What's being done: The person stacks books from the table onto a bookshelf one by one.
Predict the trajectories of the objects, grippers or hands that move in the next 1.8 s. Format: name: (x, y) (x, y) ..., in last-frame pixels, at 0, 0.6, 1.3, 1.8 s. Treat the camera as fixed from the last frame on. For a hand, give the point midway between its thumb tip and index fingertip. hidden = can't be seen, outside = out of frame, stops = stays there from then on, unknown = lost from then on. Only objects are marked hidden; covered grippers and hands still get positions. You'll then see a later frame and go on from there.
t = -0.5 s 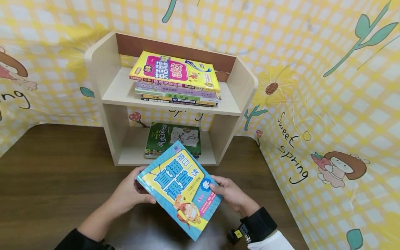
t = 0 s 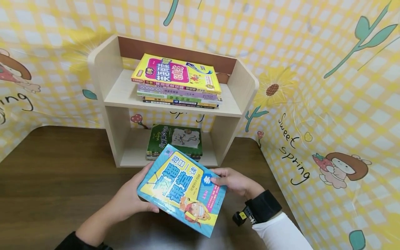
blue book with yellow TV graphic: (184, 188) (179, 174) (173, 139) (170, 122)
left hand: (152, 181) (144, 174) (130, 153) (128, 132)
right hand: (199, 176) (204, 154) (216, 134) (209, 133)

